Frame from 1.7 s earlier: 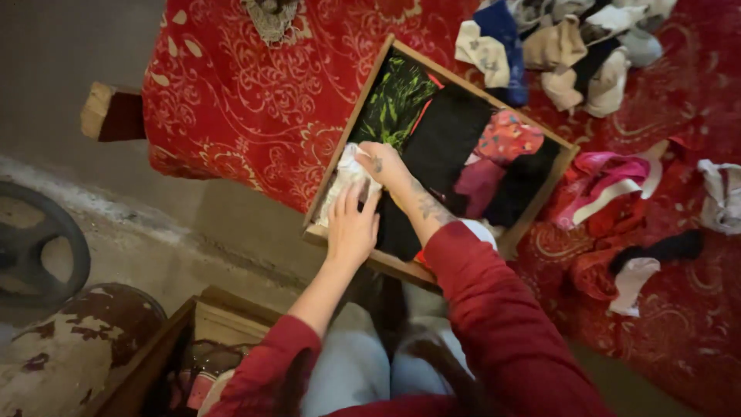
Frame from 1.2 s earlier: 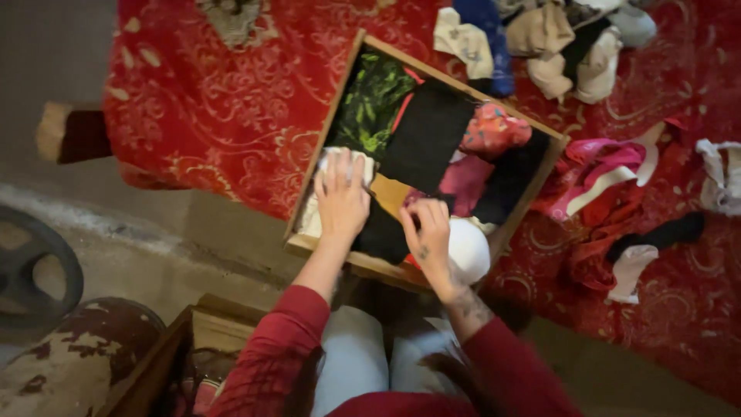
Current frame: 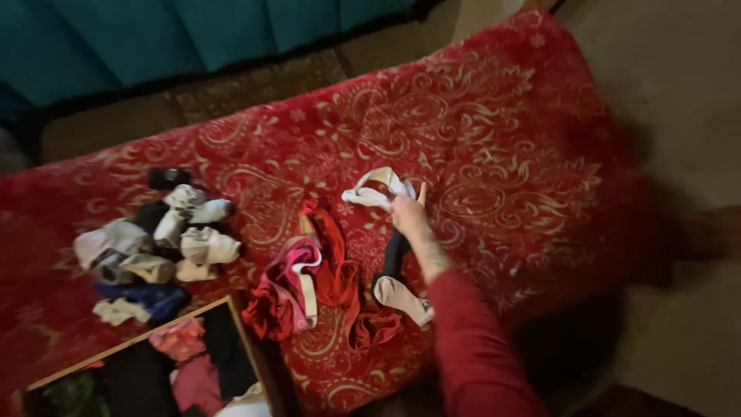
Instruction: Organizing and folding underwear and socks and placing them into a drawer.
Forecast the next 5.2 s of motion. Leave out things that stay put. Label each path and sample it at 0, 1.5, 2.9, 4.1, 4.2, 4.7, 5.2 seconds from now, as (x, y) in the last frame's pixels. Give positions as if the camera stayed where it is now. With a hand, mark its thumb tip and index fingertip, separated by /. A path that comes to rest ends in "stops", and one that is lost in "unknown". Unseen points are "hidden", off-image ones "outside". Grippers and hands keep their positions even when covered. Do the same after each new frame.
white lace thong: (380, 190) outside outside outside outside outside outside
right hand: (394, 216)/(394, 215) outside outside outside outside outside outside

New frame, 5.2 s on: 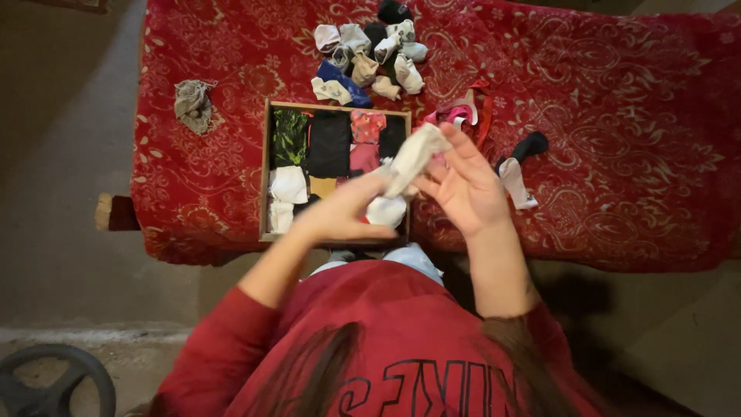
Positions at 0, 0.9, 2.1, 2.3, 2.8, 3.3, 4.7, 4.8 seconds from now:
white lace thong: (415, 159) (373, 196) (407, 216) (405, 189) (392, 208) (387, 184) (386, 207) (387, 241)
left hand: (385, 223)/(398, 189) (351, 169)/(361, 170) (385, 224)/(388, 208) (409, 215)/(408, 215) (376, 197)/(386, 191) (361, 212)/(363, 144) (305, 214)/(286, 226) (312, 249)/(295, 251)
right hand: (460, 151)/(451, 126) (416, 205)/(414, 216) (424, 170)/(404, 160) (428, 167)/(407, 158) (421, 208)/(410, 204) (456, 204)/(451, 204) (481, 204)/(481, 203) (474, 236)/(472, 234)

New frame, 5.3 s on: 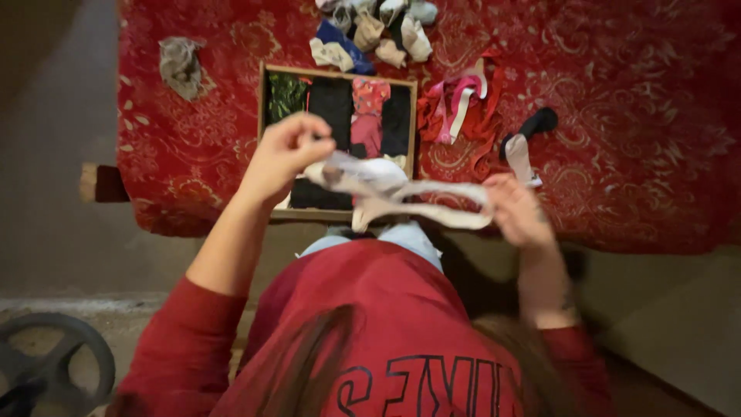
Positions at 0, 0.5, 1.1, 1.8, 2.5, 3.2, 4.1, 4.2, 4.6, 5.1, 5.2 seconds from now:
white lace thong: (382, 195) (442, 137) (431, 163) (433, 178) (384, 183) (386, 172) (374, 188) (371, 190) (384, 187) (391, 177) (387, 178)
left hand: (328, 153)/(326, 141) (424, 228)/(409, 223) (376, 134)/(404, 149) (374, 170)/(360, 172) (380, 181)/(400, 152) (388, 205)/(403, 159) (337, 214)/(358, 185) (329, 215)/(350, 185) (350, 227)/(365, 183) (359, 198)/(362, 190) (363, 188)/(374, 193)
right hand: (492, 194)/(488, 185) (523, 127)/(457, 100) (452, 161)/(441, 129) (468, 166)/(459, 138) (444, 160)/(437, 160) (433, 160)/(381, 159) (416, 169)/(394, 163) (406, 176)/(392, 171) (428, 161)/(415, 152) (424, 167)/(414, 157) (418, 169)/(406, 159)

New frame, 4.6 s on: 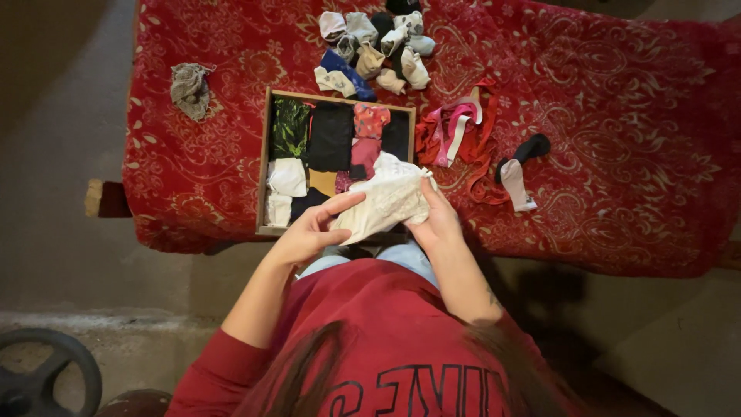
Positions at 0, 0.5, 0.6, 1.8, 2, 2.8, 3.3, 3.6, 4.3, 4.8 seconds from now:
white lace thong: (382, 202) (389, 192) (385, 193) (376, 219) (377, 216) (360, 206) (286, 200) (265, 201) (253, 191) (253, 191)
left hand: (349, 239)/(364, 197) (358, 212)/(361, 204) (362, 203)/(372, 208) (369, 215)/(382, 205) (375, 226)/(379, 192) (362, 215)/(345, 198) (278, 207)/(274, 190) (257, 201)/(258, 192) stops
right hand: (425, 178)/(412, 169) (421, 183)/(412, 174) (416, 185)/(404, 175) (388, 210)/(381, 186) (391, 193)/(380, 186) (375, 196)/(366, 185) (299, 202)/(299, 193) (273, 207)/(276, 201) (264, 199)/(272, 195) (270, 193)/(281, 193)

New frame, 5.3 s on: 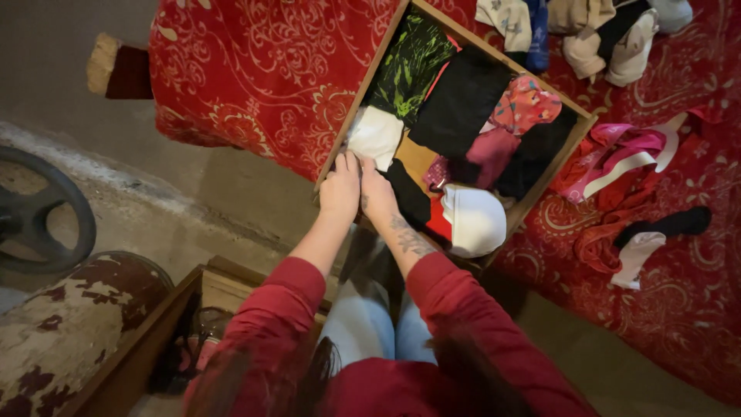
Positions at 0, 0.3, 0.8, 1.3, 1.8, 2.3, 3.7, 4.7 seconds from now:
pale pink ankle sock: (636, 258) (636, 258) (636, 258) (617, 252) (708, 317) (661, 289) stops
black sock: (668, 224) (668, 224) (668, 224) (668, 224) (668, 224) (648, 230) (658, 227) (658, 227)
red lace underwear: (599, 247) (599, 247) (599, 247) (599, 247) (599, 247) (599, 247) (486, 256) (490, 253)
pink underwear with white band: (618, 158) (618, 158) (618, 158) (618, 158) (618, 158) (618, 158) (583, 149) (699, 259)
left hand: (348, 170)/(346, 152) (349, 174)/(347, 161) (372, 198)/(358, 178) (491, 298)/(488, 282) (534, 314)/(532, 301) (523, 313)/(518, 299) (585, 288)/(585, 269) (583, 268)/(572, 275)
right hand: (362, 180)/(361, 157) (365, 183)/(369, 168) (476, 248)/(482, 248) (615, 285)/(620, 287) (725, 330)/(735, 329) (637, 246)/(653, 253) (541, 180)/(548, 183) (692, 291)/(697, 289)

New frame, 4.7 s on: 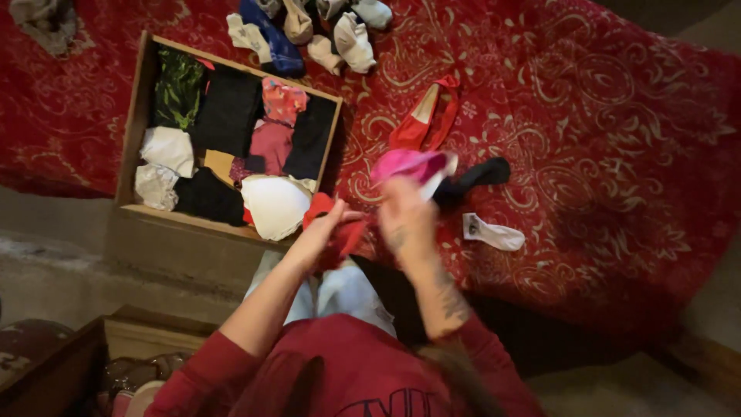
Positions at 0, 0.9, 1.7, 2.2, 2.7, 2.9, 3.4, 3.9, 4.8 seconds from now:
pale pink ankle sock: (493, 233) (493, 233) (493, 233) (493, 233) (493, 233) (493, 233) (493, 233) (523, 228) (316, 232)
black sock: (472, 178) (472, 178) (472, 178) (472, 178) (472, 178) (472, 178) (472, 178) (472, 178) (389, 175)
red lace underwear: (333, 229) (275, 220) (258, 223) (247, 192) hidden hidden hidden hidden hidden
pink underwear with white band: (411, 171) (280, 199) (226, 166) (227, 147) (237, 148) (244, 150) (243, 168) stops
red thong with tan lining: (428, 114) (400, 118) (200, 179) (199, 144) (200, 134) (206, 144) stops
left hand: (341, 206)/(351, 219) (285, 223)/(255, 212) (151, 191)/(151, 177) (190, 153)/(149, 119) (210, 163)/(210, 136) (239, 179)/(236, 146) (263, 187)/(250, 151) (348, 223)/(352, 202) (332, 238)/(316, 199)
right hand: (392, 196)/(390, 192) (407, 139)/(414, 129) (253, 193)/(255, 165) (220, 197)/(239, 160) (232, 179)/(247, 164) (242, 182)/(257, 166) (414, 240)/(419, 237) (474, 220)/(485, 219) (398, 188)/(408, 191)

